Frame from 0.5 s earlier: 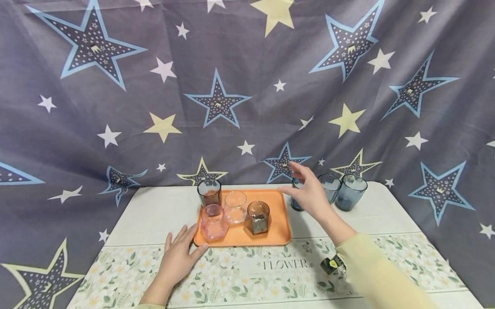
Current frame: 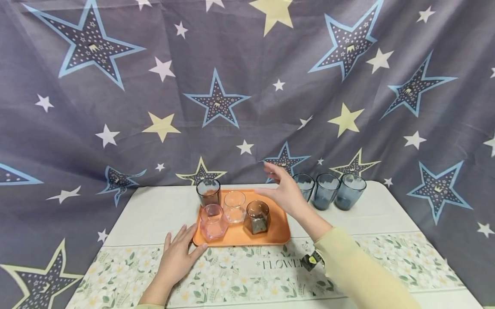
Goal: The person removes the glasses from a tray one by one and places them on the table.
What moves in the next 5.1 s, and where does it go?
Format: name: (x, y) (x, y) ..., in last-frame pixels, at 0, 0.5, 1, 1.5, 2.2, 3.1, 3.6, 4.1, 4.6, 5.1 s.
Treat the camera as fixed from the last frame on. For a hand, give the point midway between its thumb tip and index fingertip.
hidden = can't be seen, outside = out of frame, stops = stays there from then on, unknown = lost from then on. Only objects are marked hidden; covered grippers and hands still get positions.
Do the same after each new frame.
tall dark blue glass: (209, 194) (209, 194) (209, 194) (209, 194) (209, 194) (210, 194) (208, 189) (208, 185) (213, 178) (223, 177)
right hand: (255, 176) (236, 176) (217, 179) (207, 183) (204, 186) (204, 187) (202, 182) (202, 176) (207, 170) (217, 167)

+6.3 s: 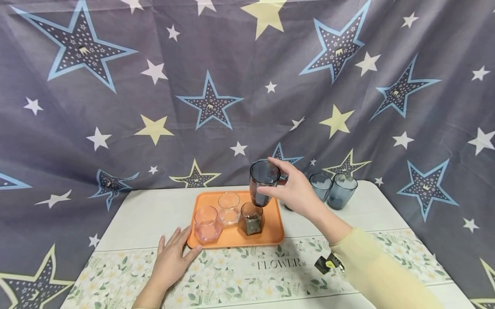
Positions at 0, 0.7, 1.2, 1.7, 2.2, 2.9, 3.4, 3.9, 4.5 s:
tall dark blue glass: (264, 181) (288, 188) (306, 189) (324, 193) (337, 196) (355, 197) (364, 197) (370, 195) (370, 192)
right hand: (258, 172) (283, 177) (301, 179) (319, 183) (333, 184) (351, 186) (361, 184) (367, 183) (369, 182)

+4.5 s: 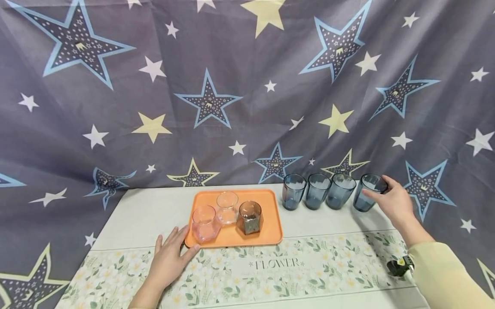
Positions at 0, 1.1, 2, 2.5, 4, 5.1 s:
right hand: (368, 182) (363, 181) (363, 181) (363, 181) (367, 180) (310, 182)

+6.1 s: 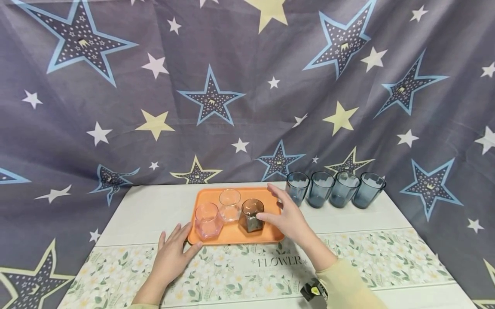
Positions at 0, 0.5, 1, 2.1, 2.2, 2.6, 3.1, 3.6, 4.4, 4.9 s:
smoky brown hexagonal glass: (252, 215) (252, 215) (252, 215) (254, 215) (254, 215) (258, 212) (276, 209) (295, 210) (300, 213) (299, 215)
right hand: (257, 198) (249, 202) (244, 206) (246, 208) (246, 208) (250, 205) (269, 203) (289, 203) (294, 206) (294, 206)

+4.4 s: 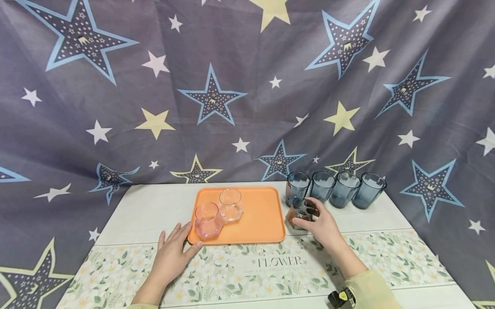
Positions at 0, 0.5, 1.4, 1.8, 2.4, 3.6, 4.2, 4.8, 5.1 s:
right hand: (295, 206) (295, 206) (296, 207) (299, 203) (286, 193) (239, 190) (229, 193) (226, 195) (225, 195)

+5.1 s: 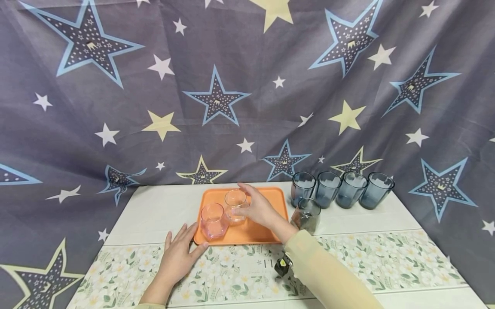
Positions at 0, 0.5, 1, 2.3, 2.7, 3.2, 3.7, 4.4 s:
clear hexagonal glass: (236, 206) (236, 206) (236, 205) (241, 205) (246, 206) (258, 206) (279, 205) (305, 200)
right hand: (230, 196) (230, 197) (228, 198) (232, 198) (238, 199) (249, 200) (272, 199) (299, 193)

